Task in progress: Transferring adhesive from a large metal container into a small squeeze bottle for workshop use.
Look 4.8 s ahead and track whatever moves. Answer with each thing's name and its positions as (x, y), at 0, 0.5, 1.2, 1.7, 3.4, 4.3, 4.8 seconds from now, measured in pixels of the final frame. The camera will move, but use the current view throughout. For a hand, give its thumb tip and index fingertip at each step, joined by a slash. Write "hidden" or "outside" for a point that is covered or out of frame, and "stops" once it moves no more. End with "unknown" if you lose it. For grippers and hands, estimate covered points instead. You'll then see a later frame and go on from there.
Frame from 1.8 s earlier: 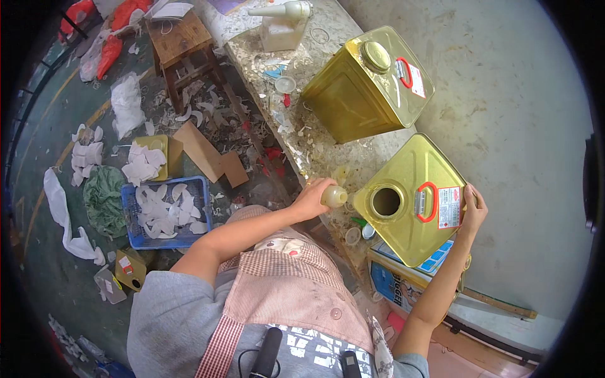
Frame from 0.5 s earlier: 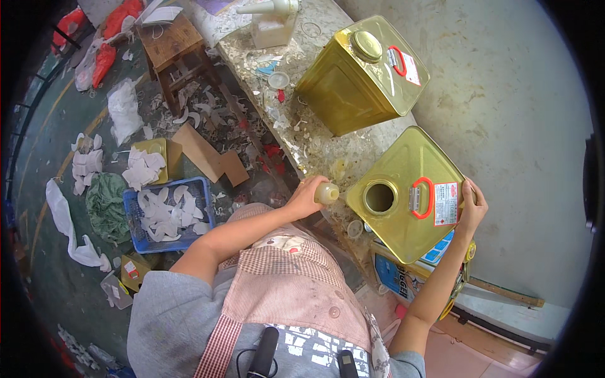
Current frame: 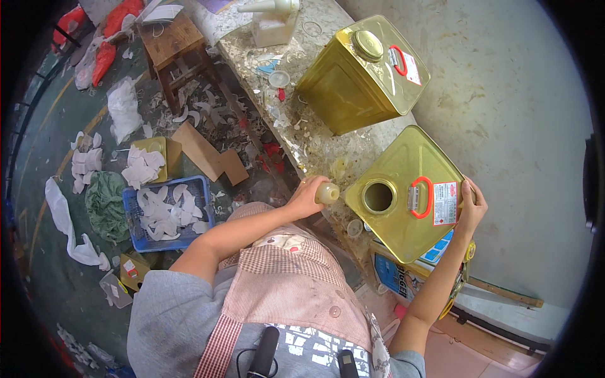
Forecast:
open gold metal adhesive can: (406, 195) (404, 195) (400, 195) (397, 195) stops

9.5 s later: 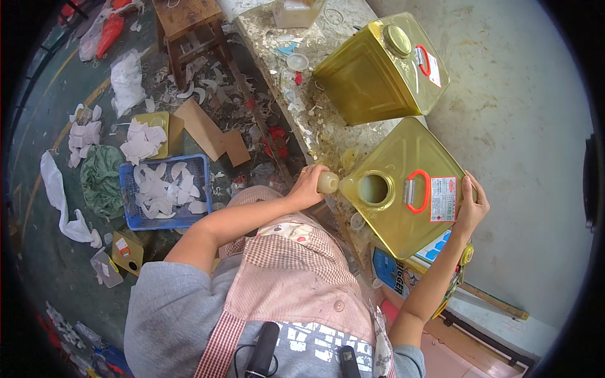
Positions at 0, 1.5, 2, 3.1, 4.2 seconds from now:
open gold metal adhesive can: (404, 189) (403, 190) (403, 189) (407, 188) (420, 184)
small translucent squeeze bottle: (327, 183) (327, 183) (327, 182) (333, 182) (346, 178)
left hand: (327, 193)/(327, 170) (327, 193)/(327, 170) (328, 192)/(327, 170) (333, 192)/(334, 168) (344, 190)/(346, 166)

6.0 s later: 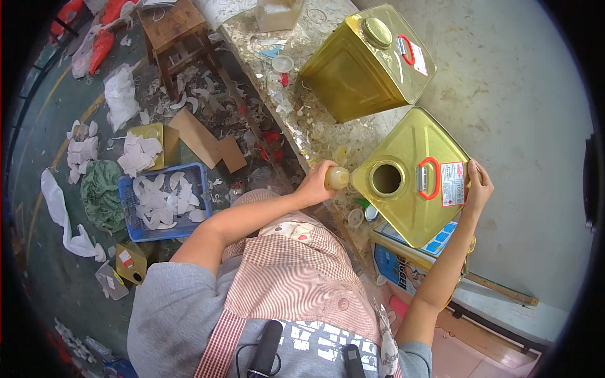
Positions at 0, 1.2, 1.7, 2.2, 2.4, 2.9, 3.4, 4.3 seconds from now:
open gold metal adhesive can: (412, 178) (405, 178) (402, 179) (400, 180) stops
small translucent squeeze bottle: (336, 178) (328, 178) (326, 179) (325, 181) stops

